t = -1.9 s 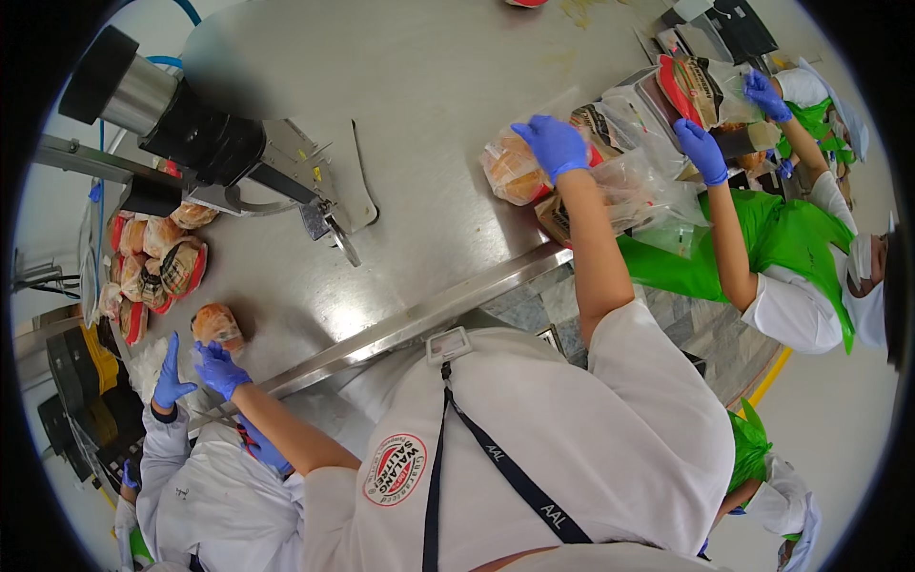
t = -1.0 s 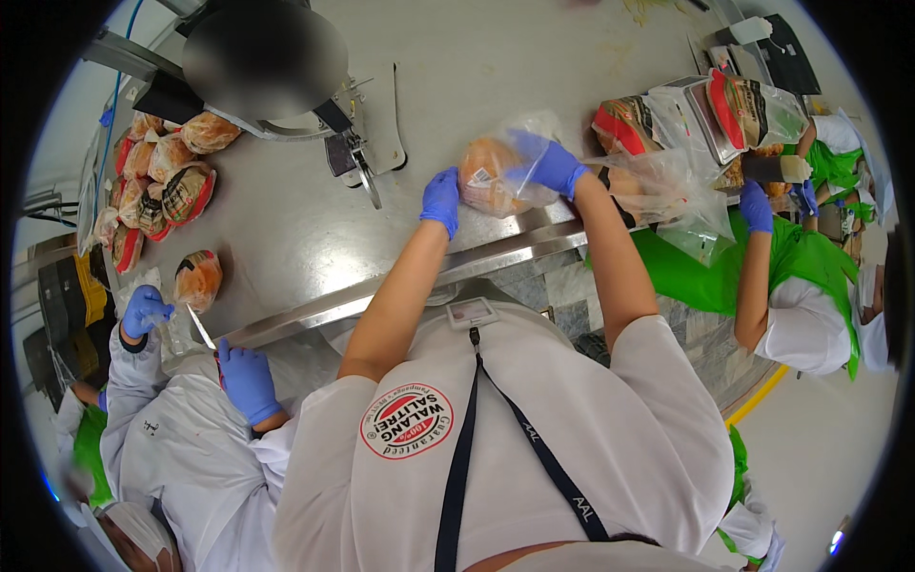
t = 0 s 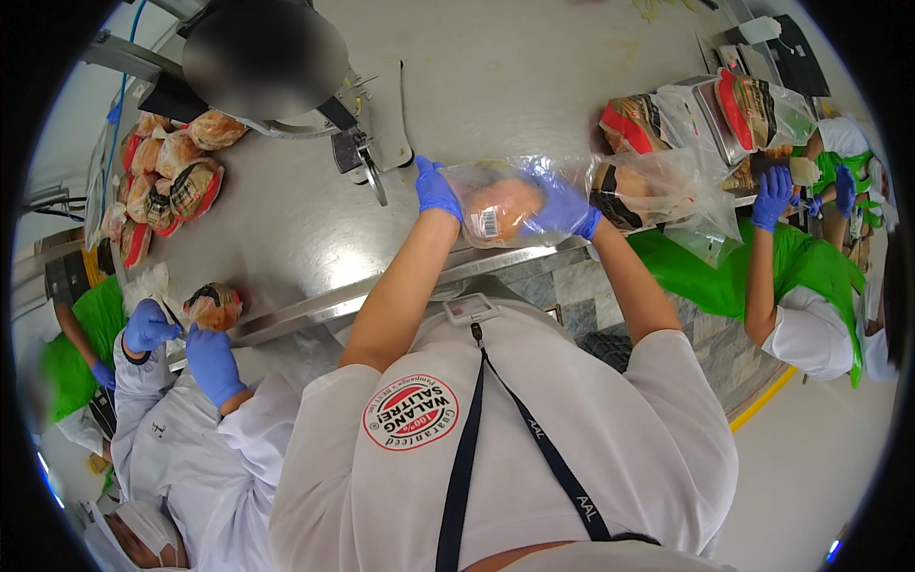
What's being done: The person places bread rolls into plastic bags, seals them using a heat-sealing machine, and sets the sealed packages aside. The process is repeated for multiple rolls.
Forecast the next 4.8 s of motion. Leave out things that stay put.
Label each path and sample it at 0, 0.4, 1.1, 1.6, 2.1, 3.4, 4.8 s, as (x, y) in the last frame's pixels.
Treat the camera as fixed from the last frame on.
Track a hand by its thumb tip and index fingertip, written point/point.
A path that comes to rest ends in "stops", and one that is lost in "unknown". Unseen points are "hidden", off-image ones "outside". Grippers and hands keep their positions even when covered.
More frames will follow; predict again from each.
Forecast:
bagged round roll in red and gold plastic bag: (502, 210) (491, 188) (491, 185) (480, 190) (497, 207) (495, 184) (469, 191)
left hand: (420, 153)/(445, 160) (517, 226)/(481, 192) (466, 195)/(475, 189) (505, 205)/(517, 206) (486, 158)/(483, 163) (454, 192)/(457, 193) (522, 162)/(510, 142)
right hand: (524, 225)/(522, 171) (495, 213)/(508, 173) (484, 211)/(480, 176) (498, 196)/(500, 166) (509, 222)/(499, 183) (512, 211)/(520, 156) (505, 177)/(501, 170)

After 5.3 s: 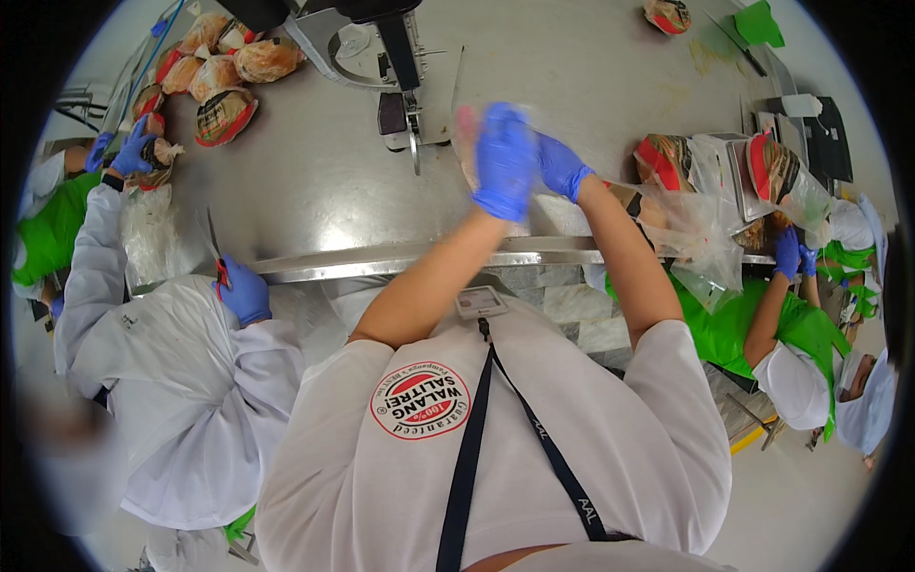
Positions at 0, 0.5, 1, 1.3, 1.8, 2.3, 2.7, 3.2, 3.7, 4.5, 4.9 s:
bagged round roll in red and gold plastic bag: (489, 154) (497, 164) (502, 163) (505, 157) (502, 149) (509, 170) (492, 177) (530, 179) (510, 177) (527, 186) (524, 168)
left hand: (510, 121)/(512, 118) (468, 154)/(462, 114) (516, 120)/(509, 116) (526, 107)/(511, 88) (530, 126)/(528, 115) (511, 151)/(507, 125) (503, 156)/(500, 131) (515, 179)/(513, 169) (501, 164)/(499, 158) (526, 181)/(529, 174) (515, 161)/(508, 156)
right hand: (512, 151)/(513, 142) (566, 149)/(548, 143) (540, 164)/(561, 107) (517, 124)/(513, 109) (497, 168)/(523, 120) (513, 157)/(508, 134) (477, 174)/(498, 133) (471, 188)/(464, 167) (527, 152)/(517, 150) (526, 177)/(526, 163) (542, 149)/(527, 142)

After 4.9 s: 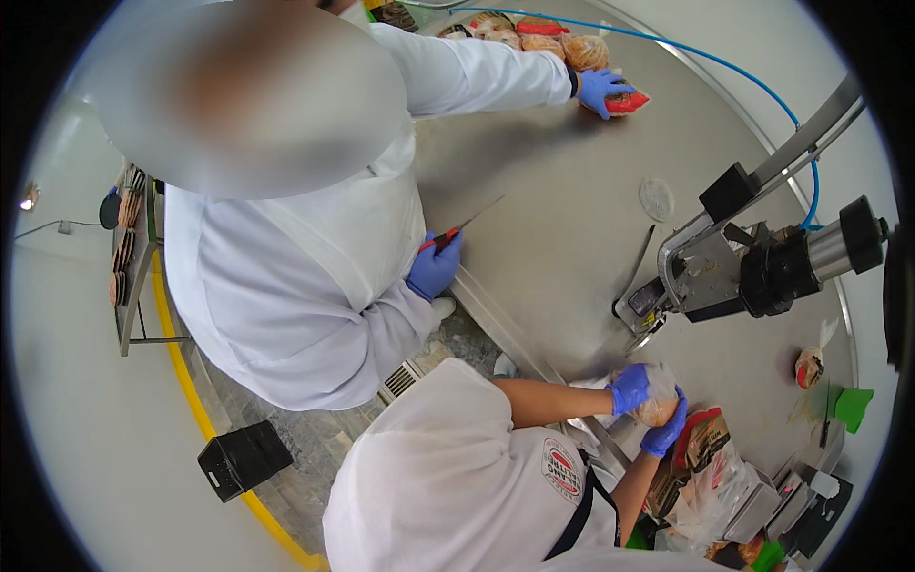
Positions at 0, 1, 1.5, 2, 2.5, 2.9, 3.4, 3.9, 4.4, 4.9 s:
bagged round roll in red and gold plastic bag: (656, 400) (666, 408) (693, 410) (681, 395) (693, 390) (680, 395) (647, 384) (675, 344) (658, 339) (650, 355)
left hand: (656, 391)/(655, 383) (705, 361)/(696, 380) (697, 334)/(694, 346) (691, 317)/(686, 327) (708, 325)/(697, 338) (669, 316)/(666, 326) (663, 333)/(659, 344) (662, 301)/(665, 294) (654, 295)/(649, 292) (665, 326)/(659, 328)
right hand: (679, 403)/(675, 389) (684, 420)/(687, 398) (676, 427)/(725, 426) (666, 427)/(712, 411) (709, 421)/(699, 389) (667, 417)/(721, 411) (668, 402)/(669, 378) (702, 352)/(704, 342) (683, 349)/(689, 337) (694, 367)/(685, 342)

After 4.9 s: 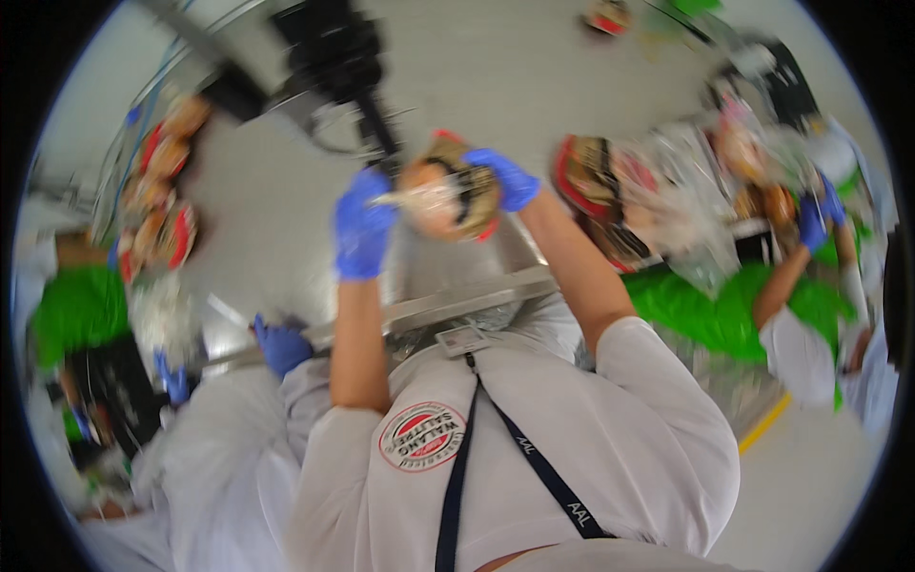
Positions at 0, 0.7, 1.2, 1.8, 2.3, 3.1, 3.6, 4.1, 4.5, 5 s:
bagged round roll in red and gold plastic bag: (449, 193) (219, 232) (209, 239) stops
bagged round roll in red and gold plastic bag: (598, 177) (600, 177) (517, 213) (505, 192) (515, 211) (515, 217) (506, 225) (488, 228) (477, 240) (483, 213)
left hand: (386, 188)/(388, 195) (240, 225)/(225, 214) (520, 235)/(496, 190) (461, 174)/(468, 179) (470, 178)/(472, 181) (472, 187)/(475, 183) (473, 198)/(478, 198) (515, 183)/(504, 178) (520, 167)/(515, 176) (510, 129)/(518, 142)
right hand: (470, 159)/(445, 154) (624, 167)/(635, 172) (551, 136)/(538, 135) (542, 191)/(535, 185) (572, 199)/(561, 199) (565, 212)/(560, 203) (536, 222)/(535, 198) (519, 208)/(523, 191) (493, 213)/(489, 206) (532, 225)/(527, 218)

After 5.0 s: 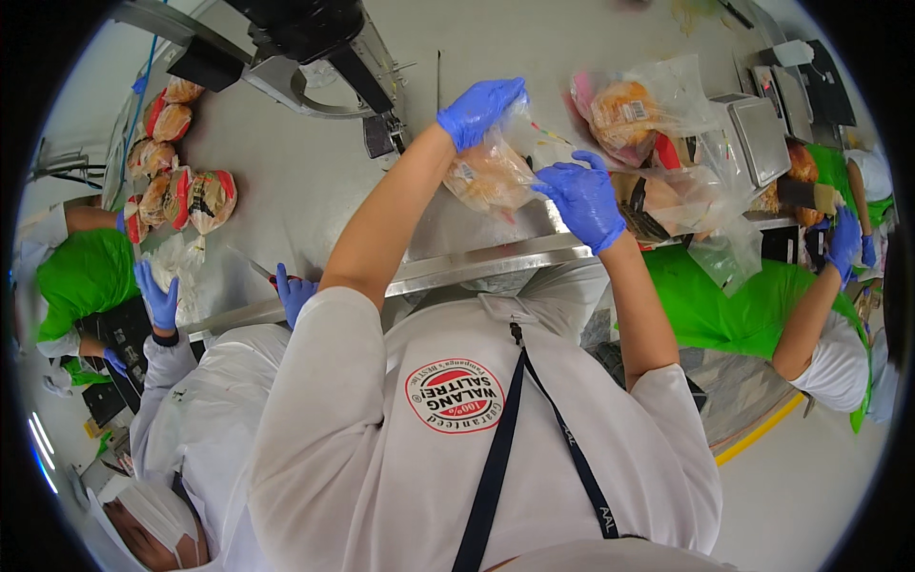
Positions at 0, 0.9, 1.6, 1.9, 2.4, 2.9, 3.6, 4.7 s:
bagged round roll in red and gold plastic bag: (490, 174) (505, 200) (514, 196) (504, 189) (514, 182) (526, 198) (518, 197) (506, 182)
left hand: (523, 86)/(532, 101) (537, 162)/(528, 146) (548, 169)/(550, 155) (504, 184)/(497, 132) (516, 152)/(523, 150) (531, 196)/(532, 171) (501, 166)/(504, 160) (479, 141)/(483, 138)
right hand: (542, 192)/(538, 183) (516, 163)/(509, 138) (530, 199)/(524, 176) (517, 167)/(508, 161) (514, 202)/(518, 156) (491, 198)/(477, 171) (525, 166)/(522, 157) (510, 150)/(516, 122)

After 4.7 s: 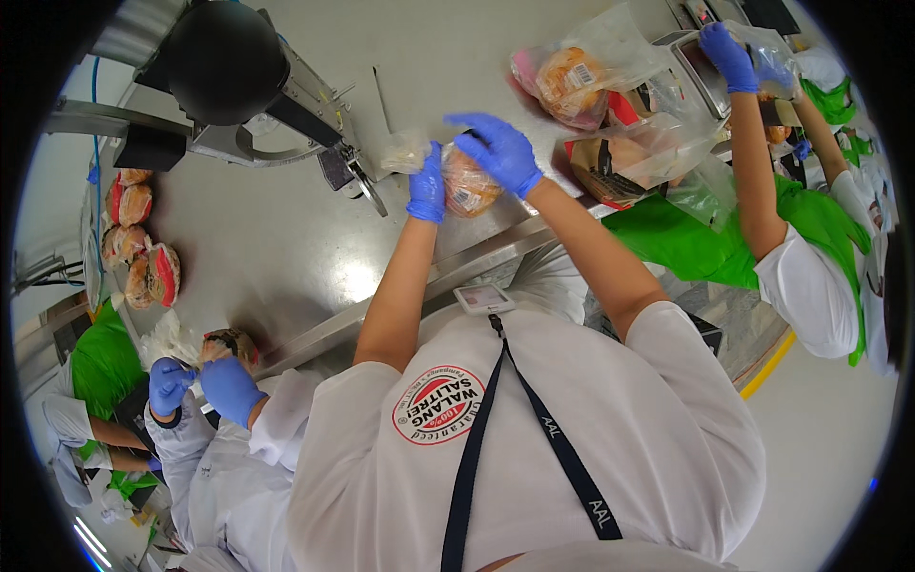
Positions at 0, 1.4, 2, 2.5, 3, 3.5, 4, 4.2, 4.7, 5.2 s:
bagged round roll in red and gold plastic bag: (469, 180) (531, 147) (496, 188) (492, 220) (469, 197) (534, 171) (459, 142) (472, 177) (450, 186) (406, 135)
left hand: (433, 147)/(436, 142) (427, 93)/(426, 118) (402, 125)/(400, 144) (394, 148)/(388, 178) (414, 140)/(413, 160) (441, 115)/(431, 135) (345, 165)/(344, 217) (346, 189)/(341, 236) (339, 178)/(359, 178) (324, 155)/(322, 152)
right hand: (465, 148)/(463, 120) (541, 192)/(579, 96) (504, 224)/(534, 183) (486, 170)/(450, 148) (449, 215)/(454, 143) (511, 149)/(478, 133) (474, 227)/(459, 155) (492, 198)/(471, 80) (484, 153)/(443, 140) (428, 102)/(404, 97)

